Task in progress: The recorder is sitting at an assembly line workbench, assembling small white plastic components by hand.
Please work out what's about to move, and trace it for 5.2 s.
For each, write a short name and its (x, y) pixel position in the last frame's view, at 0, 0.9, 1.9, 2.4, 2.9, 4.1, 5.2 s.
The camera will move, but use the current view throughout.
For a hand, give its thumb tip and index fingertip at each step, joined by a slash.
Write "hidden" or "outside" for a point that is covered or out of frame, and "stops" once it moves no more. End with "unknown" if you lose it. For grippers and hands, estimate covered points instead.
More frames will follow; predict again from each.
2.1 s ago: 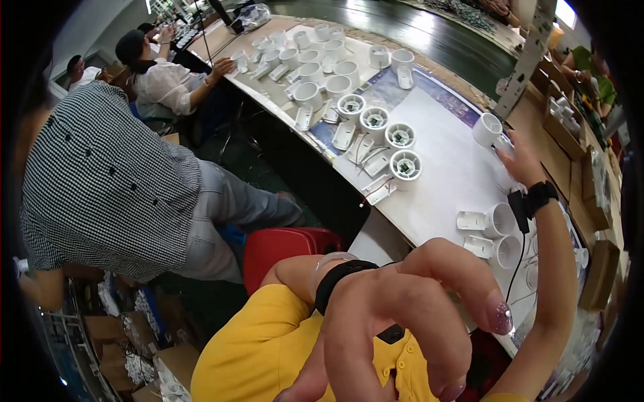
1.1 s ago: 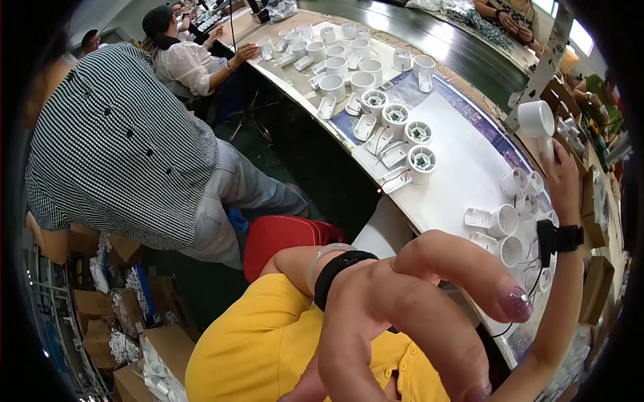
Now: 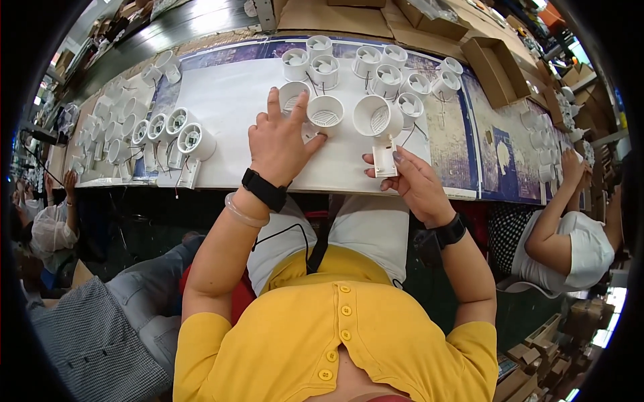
white plastic fan housing with handle: (377, 121) (314, 127) (319, 123) (321, 125) (320, 126) (322, 125) (333, 124)
white fan motor insert with wires: (408, 109) (408, 109) (408, 121) (389, 108) (387, 110) (373, 116) (369, 139)
white plastic fan housing with handle: (294, 98) (248, 102) stops
white plastic fan housing with handle: (324, 116) (277, 111) stops
left hand: (317, 141)/(305, 94) (332, 148)/(313, 118) (330, 151)/(302, 111) (325, 151)/(300, 107) (322, 151)/(299, 108) (318, 152)/(301, 109) (328, 145)/(316, 116)
right hand: (397, 155)/(375, 146) (396, 133)/(398, 114) (393, 135)/(421, 102) (375, 123)/(400, 84) (372, 127)/(395, 89) (361, 136)/(380, 94) (351, 171)/(344, 165)

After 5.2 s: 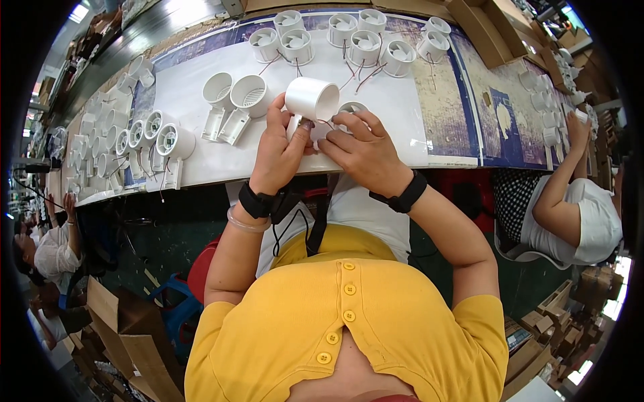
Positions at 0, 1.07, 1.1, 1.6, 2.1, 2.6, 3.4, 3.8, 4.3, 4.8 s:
white plastic fan housing with handle: (311, 100) (327, 102) (327, 100) (331, 108) (334, 106) (331, 112) (329, 106) (328, 105) (320, 99) (323, 105)
left hand: (308, 124)/(292, 95) (320, 127)/(307, 97) (320, 127)/(307, 97) (323, 136)/(315, 102) (326, 134)/(317, 95) (323, 140)/(313, 96) (319, 133)/(313, 91) (319, 132)/(313, 91) (315, 125)/(301, 87) (326, 130)/(307, 99)
right hand: (336, 149)/(328, 143) (338, 122)/(338, 114) (336, 122)/(336, 113) (339, 132)/(338, 125) (346, 129)/(343, 123) (343, 133)/(341, 128) (340, 138)/(334, 132) (339, 137)/(332, 126) (349, 146)/(363, 101) (349, 106)/(361, 82)

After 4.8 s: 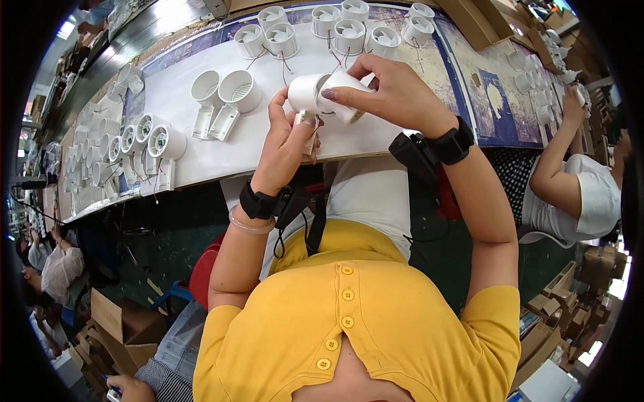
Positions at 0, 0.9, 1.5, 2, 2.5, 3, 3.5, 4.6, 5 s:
white plastic fan housing with handle: (310, 95) (324, 105) (322, 108) (325, 116) (334, 106) (336, 123) (330, 130) (315, 114) (316, 121)
white fan motor insert with wires: (345, 95) (346, 94) (330, 95) (332, 97) (335, 99) hidden hidden (313, 99) (314, 101)
left hand: (315, 119)/(294, 91) (322, 127)/(310, 109) (316, 127)/(313, 122) (316, 140)/(314, 136) (326, 151)/(321, 144) (313, 95)/(326, 86) (309, 104)/(323, 91) (308, 105)/(305, 90) (336, 140)/(308, 90)
right hand: (336, 92)/(346, 69) (344, 114)/(325, 76) (334, 110)/(306, 78) (342, 116)/(306, 100) (345, 123)/(319, 95) (341, 109)/(317, 95) (331, 104)/(306, 103) (334, 123)/(339, 124) (339, 114)/(337, 118)

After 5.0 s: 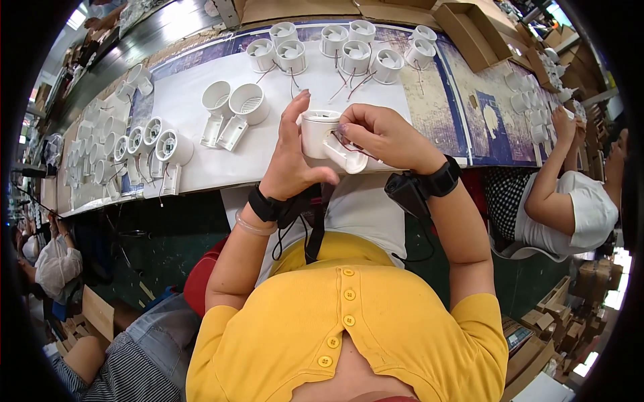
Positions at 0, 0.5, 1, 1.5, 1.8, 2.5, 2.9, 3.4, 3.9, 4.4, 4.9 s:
white plastic fan housing with handle: (322, 136) (329, 149) (327, 147) (328, 146) (326, 150) (322, 147) (325, 149) (318, 145) (324, 146) (313, 133) (315, 134)
left hand: (340, 155)/(316, 106) (343, 168)/(331, 122) (342, 166)/(334, 129) (341, 167)/(334, 127) (341, 169)/(325, 124) (339, 167)/(319, 124) (343, 166)/(323, 123) (337, 163)/(320, 119) (340, 162)/(321, 122) (331, 151)/(305, 108) (338, 143)/(310, 105)
right hand: (343, 130)/(342, 134) (336, 121)/(336, 109) (350, 117)/(345, 111) (343, 103)/(332, 106) (343, 102)/(332, 106) (338, 113)/(325, 109) (327, 111)/(321, 126) (329, 123)/(324, 124) (327, 121)/(326, 120) (333, 117)/(319, 110) (334, 116)/(320, 104)

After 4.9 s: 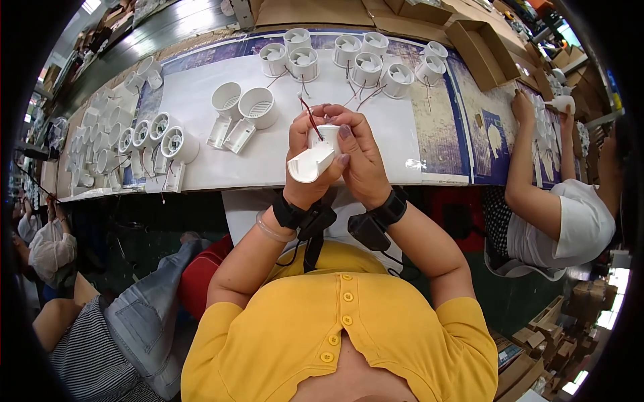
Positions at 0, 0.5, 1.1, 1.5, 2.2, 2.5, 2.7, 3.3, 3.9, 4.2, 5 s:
white plastic fan housing with handle: (322, 147) (323, 141) (328, 130) (323, 143) (314, 127) (335, 137) (332, 142) (321, 132) (341, 138) (333, 141) (353, 118)
left hand: (344, 157)/(319, 117) (322, 134)/(313, 110) (308, 131)/(303, 101) (295, 128)/(306, 109) (305, 122)/(305, 103) (334, 137)/(320, 109) (333, 141)/(319, 114) (333, 149)/(306, 106) (340, 147)/(330, 110) (312, 134)/(321, 112) (314, 139)/(296, 107)
right hand: (342, 131)/(330, 118) (337, 132)/(331, 113) (339, 163)/(339, 108) (355, 140)/(338, 107) (356, 138)/(341, 102) (354, 128)/(341, 97) (351, 125)/(338, 100) (365, 127)/(357, 114) (349, 129)/(341, 96) (340, 135)/(343, 100) (380, 103)/(368, 83)

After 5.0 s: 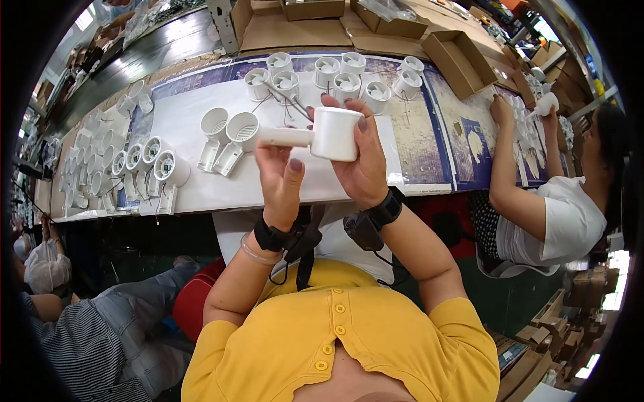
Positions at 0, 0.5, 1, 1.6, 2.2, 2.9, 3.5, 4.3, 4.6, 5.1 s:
white plastic fan housing with handle: (335, 135) (307, 157) (305, 155) (314, 157) (317, 159) (314, 159) (317, 161) (338, 175) (343, 189) (355, 197)
white fan motor insert with wires: hidden hidden hidden hidden hidden hidden (320, 152) (350, 165) (356, 178) hidden
left hand: (299, 156)/(282, 126) (307, 156)/(298, 128) (320, 154)/(299, 127) (333, 171)/(317, 136) (337, 178)/(316, 138) (330, 176)/(310, 135) (328, 183)/(308, 134) (360, 194)/(313, 131) (356, 208)/(317, 143) (363, 211)/(323, 145)
right hand: (360, 119)/(349, 100) (317, 152)/(316, 128) (325, 141)/(313, 123) (331, 149)/(323, 129) (330, 153)/(322, 133) (324, 156)/(316, 138) (317, 160)/(311, 139) (359, 143)/(327, 143) (356, 148)/(323, 142) (363, 145)/(331, 149)

